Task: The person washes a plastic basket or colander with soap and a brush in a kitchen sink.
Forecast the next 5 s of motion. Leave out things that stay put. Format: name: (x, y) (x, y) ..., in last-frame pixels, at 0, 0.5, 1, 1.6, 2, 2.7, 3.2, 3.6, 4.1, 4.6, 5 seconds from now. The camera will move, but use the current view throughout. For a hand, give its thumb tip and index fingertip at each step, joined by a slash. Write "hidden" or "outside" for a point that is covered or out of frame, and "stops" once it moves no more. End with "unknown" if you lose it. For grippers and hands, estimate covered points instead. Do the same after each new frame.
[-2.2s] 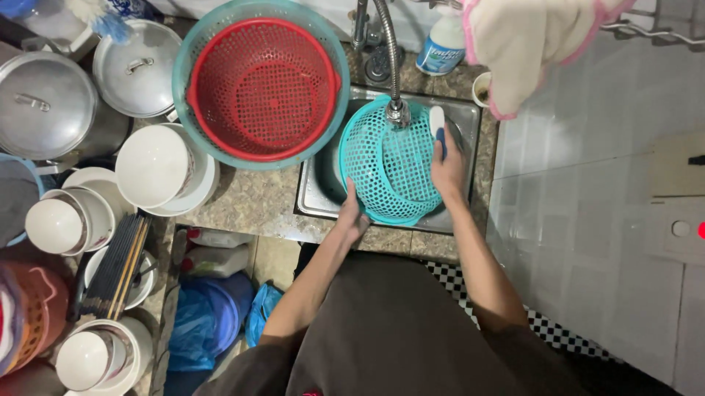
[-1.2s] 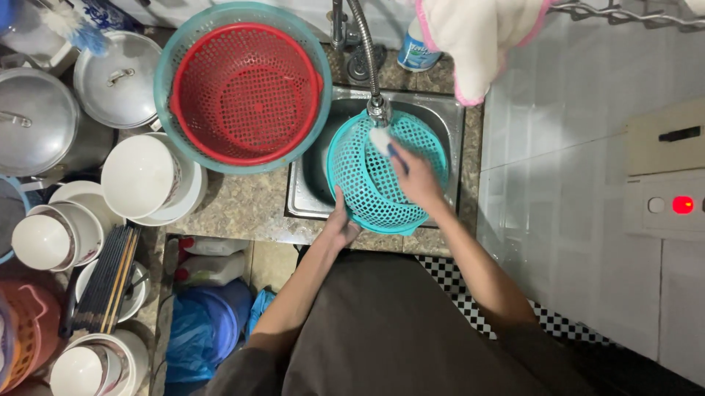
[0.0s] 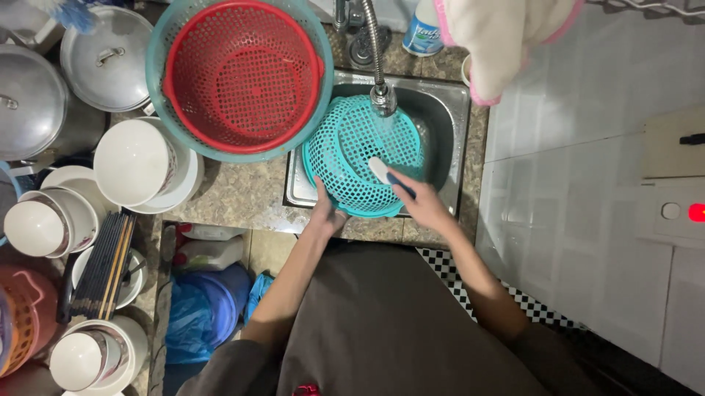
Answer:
turquoise plastic colander: (362, 156) (376, 151) (366, 166) (391, 172) (409, 149) (386, 131) (363, 133) (387, 126) (397, 141) (384, 140) (370, 136)
white and blue scrub brush: (389, 177) (401, 168) (454, 134) (472, 168) (471, 163) (412, 141) (423, 132) (445, 163) (444, 192) (444, 171) (430, 167)
left hand: (317, 177)/(346, 176) (328, 168)/(354, 168) (314, 186)/(344, 186) (331, 195)/(339, 193) (322, 206)/(328, 197) (285, 205)/(296, 197) (281, 207)/(292, 200) (314, 170)/(331, 170) (373, 119)/(379, 121) (330, 143)/(342, 140) (336, 141)/(344, 138)
right hand: (396, 184)/(393, 163) (409, 179)/(408, 159) (447, 150)/(445, 153) (448, 165)/(448, 163) (447, 156)/(453, 161) (375, 140)/(390, 137) (407, 112)/(410, 116) (449, 145)/(447, 146) (446, 175)/(444, 169) (430, 157)/(429, 159) (411, 158)/(416, 156)

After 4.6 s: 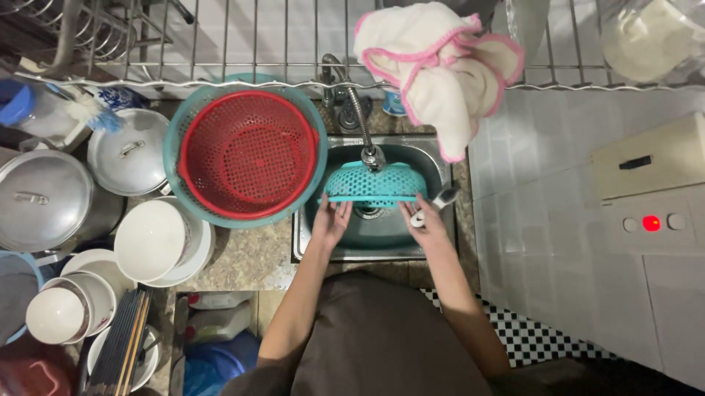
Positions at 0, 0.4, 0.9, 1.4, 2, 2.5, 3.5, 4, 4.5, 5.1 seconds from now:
white and blue scrub brush: (434, 206) (420, 204) (428, 187) (388, 180) (384, 185) (375, 197) (383, 195) (379, 171) (378, 171) (389, 175)
left hand: (325, 193)/(335, 189) (330, 191)/(337, 187) (365, 188)/(359, 180) (367, 198)/(358, 187) (370, 205)/(360, 195) (369, 206)/(364, 198) (376, 213)/(367, 201) (378, 218)/(367, 203) stops
right hand: (418, 195)/(418, 196) (401, 197)/(405, 196) (432, 197)/(434, 189) (394, 197)/(387, 175) (391, 207)/(384, 183) (385, 208)/(381, 184) (389, 209)/(385, 187) (377, 171)/(375, 166) (374, 173)/(373, 162) (393, 183)/(389, 168)

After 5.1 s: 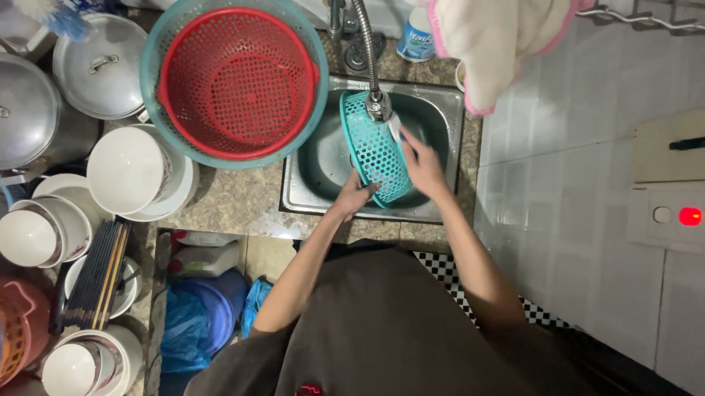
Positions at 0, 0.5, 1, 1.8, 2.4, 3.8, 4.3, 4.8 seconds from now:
turquoise plastic colander: (377, 148) (373, 142) (369, 137) (360, 152) (359, 149) (351, 137) (359, 141) (367, 134)
white and blue scrub brush: (400, 134) (378, 164) (367, 156) (369, 173) (392, 162) (405, 125) (376, 141) (372, 150)
left hand: (380, 183)/(375, 164) (379, 181)/(374, 161) (376, 176)/(370, 157) (354, 182)/(346, 163) (355, 173)/(351, 158) (362, 151)/(362, 144) (360, 159)/(364, 155) (344, 160)/(350, 158)
right hand: (403, 143)/(401, 126) (384, 181)/(378, 156) (376, 174)/(369, 151) (376, 189)/(369, 164) (396, 174)/(394, 152) (401, 130)/(403, 112) (376, 155)/(374, 134) (373, 161)/(372, 139)

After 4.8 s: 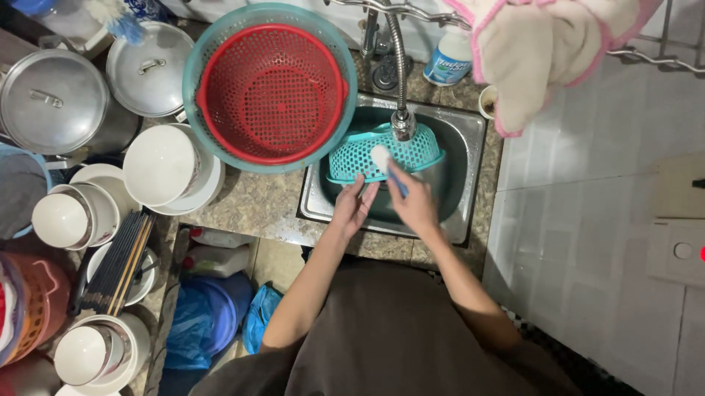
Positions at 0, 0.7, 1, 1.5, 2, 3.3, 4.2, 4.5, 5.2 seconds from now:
turquoise plastic colander: (384, 154) (387, 166) (393, 168) (388, 165) (385, 168) (388, 170) (415, 171) (443, 183) (460, 170)
white and blue scrub brush: (389, 169) (401, 179) (412, 182) (415, 188) (438, 178) (421, 192) (480, 169) (503, 176) (522, 200)
left hand: (360, 176)/(365, 175) (372, 187)/(373, 190) (380, 177)/(384, 170) (374, 140)/(383, 134) (410, 174)/(416, 166) (355, 186)/(344, 172) (361, 187)/(350, 175) (390, 200)/(388, 191) (391, 177)/(404, 180)
right hand: (389, 180)/(390, 158) (398, 193)/(400, 169) (410, 193)/(413, 172) (412, 203)/(414, 181) (433, 185)/(439, 169) (420, 203)/(428, 194) (474, 181)/(474, 179) (497, 188)/(491, 187) (508, 211)/(509, 207)

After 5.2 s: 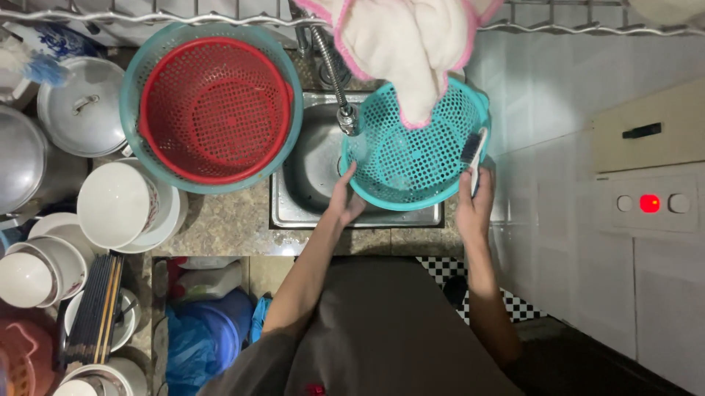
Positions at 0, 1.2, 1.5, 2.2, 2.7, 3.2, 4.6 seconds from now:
turquoise plastic colander: (415, 143) (387, 194) (388, 201) (380, 196) (379, 201) (384, 194) (383, 182)
white and blue scrub brush: (476, 160) (353, 137) (367, 138) (332, 157) (343, 147) (360, 134) (326, 152)
left hand: (353, 163)/(368, 164) (348, 218)/(334, 186) (343, 219)/(336, 186) (332, 219)/(332, 196) (329, 220)/(327, 191) (334, 194)/(341, 177) (330, 178)/(335, 147)
right hand: (465, 173)/(466, 170) (354, 152)/(357, 129) (362, 158)/(365, 135) (340, 171)/(338, 147) (347, 162)/(345, 141) (358, 153)/(357, 131) (338, 165)/(331, 140)

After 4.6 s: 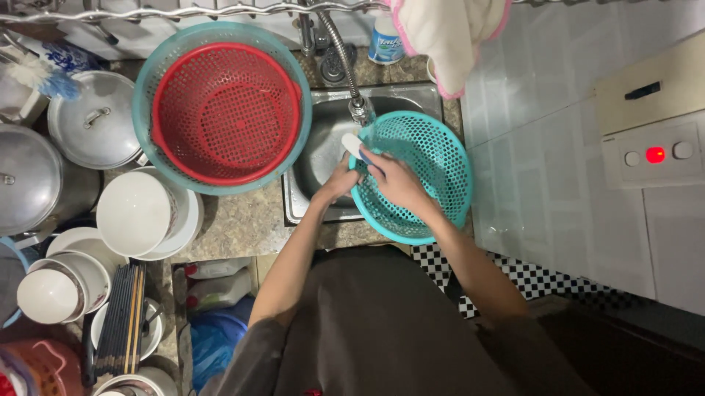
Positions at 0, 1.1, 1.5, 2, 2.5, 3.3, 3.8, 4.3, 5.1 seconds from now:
turquoise plastic colander: (411, 177) (415, 169) (412, 174) (409, 177) (408, 178) (410, 176) (396, 180) (397, 185) (406, 204)
white and blue scrub brush: (360, 152) (390, 121) (379, 140) (361, 156) (365, 152) (371, 158) (368, 146) (387, 131) (387, 144)
left hand: (359, 177)/(361, 146) (382, 166)/(366, 131) (366, 177)/(364, 138) (359, 176)/(365, 156) (362, 180)/(364, 145) (363, 176)/(354, 148) (348, 197)/(342, 162) (347, 204)/(341, 169) (353, 216)/(349, 181)
right hand: (372, 164)/(364, 140) (389, 138)/(392, 112) (381, 151)/(380, 127) (372, 168)/(365, 145) (376, 166)/(369, 142) (379, 175)/(376, 149) (375, 160)/(371, 139) (385, 149)/(387, 125) (384, 158)/(382, 137)

